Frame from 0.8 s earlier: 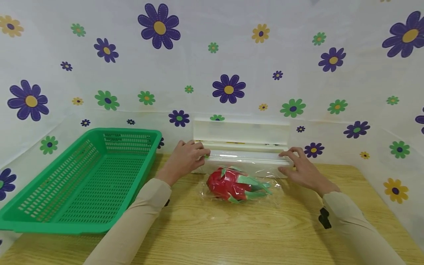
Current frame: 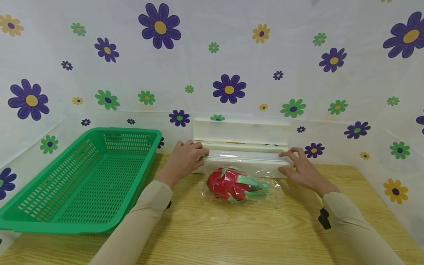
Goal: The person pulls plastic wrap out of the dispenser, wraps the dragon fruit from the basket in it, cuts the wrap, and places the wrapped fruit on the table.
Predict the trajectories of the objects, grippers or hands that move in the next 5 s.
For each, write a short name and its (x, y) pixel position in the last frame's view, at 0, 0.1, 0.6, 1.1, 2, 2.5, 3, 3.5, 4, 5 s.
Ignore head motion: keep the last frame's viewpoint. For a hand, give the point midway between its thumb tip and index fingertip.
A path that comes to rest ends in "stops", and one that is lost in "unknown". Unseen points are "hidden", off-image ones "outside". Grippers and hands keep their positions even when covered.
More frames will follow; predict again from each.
left hand: (200, 156) (200, 155) (198, 155) (198, 155) (197, 154) (195, 154) (191, 154) (202, 155) (202, 158) (210, 162)
right hand: (269, 161) (269, 160) (268, 161) (268, 161) (268, 161) (269, 161) (268, 160) (270, 160) (274, 157) (214, 178)

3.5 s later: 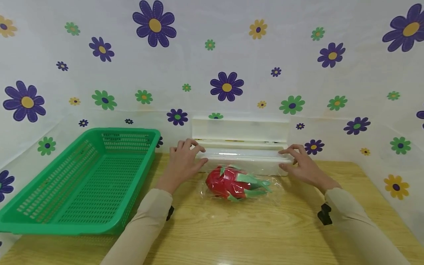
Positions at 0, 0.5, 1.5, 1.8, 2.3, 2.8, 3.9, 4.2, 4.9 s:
left hand: (200, 154) (201, 156) (209, 160) (209, 162) (209, 155) (210, 156) (214, 192) (204, 186) (204, 175)
right hand: (269, 157) (273, 154) (213, 178) stops

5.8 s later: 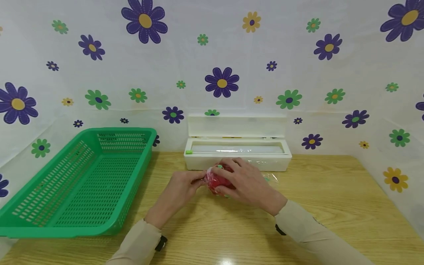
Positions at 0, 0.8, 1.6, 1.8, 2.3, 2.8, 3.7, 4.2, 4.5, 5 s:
left hand: (203, 174) (201, 175) (222, 178) (222, 178) (224, 182) (225, 177) (217, 171) (206, 177) (208, 173) (207, 164)
right hand: (207, 176) (208, 177) (256, 160) (260, 160) (256, 158) (241, 177) (243, 187) (249, 186) (251, 183) (251, 181)

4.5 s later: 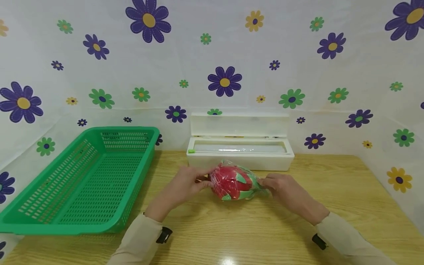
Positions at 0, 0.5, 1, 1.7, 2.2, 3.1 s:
left hand: (210, 172) (209, 163) stops

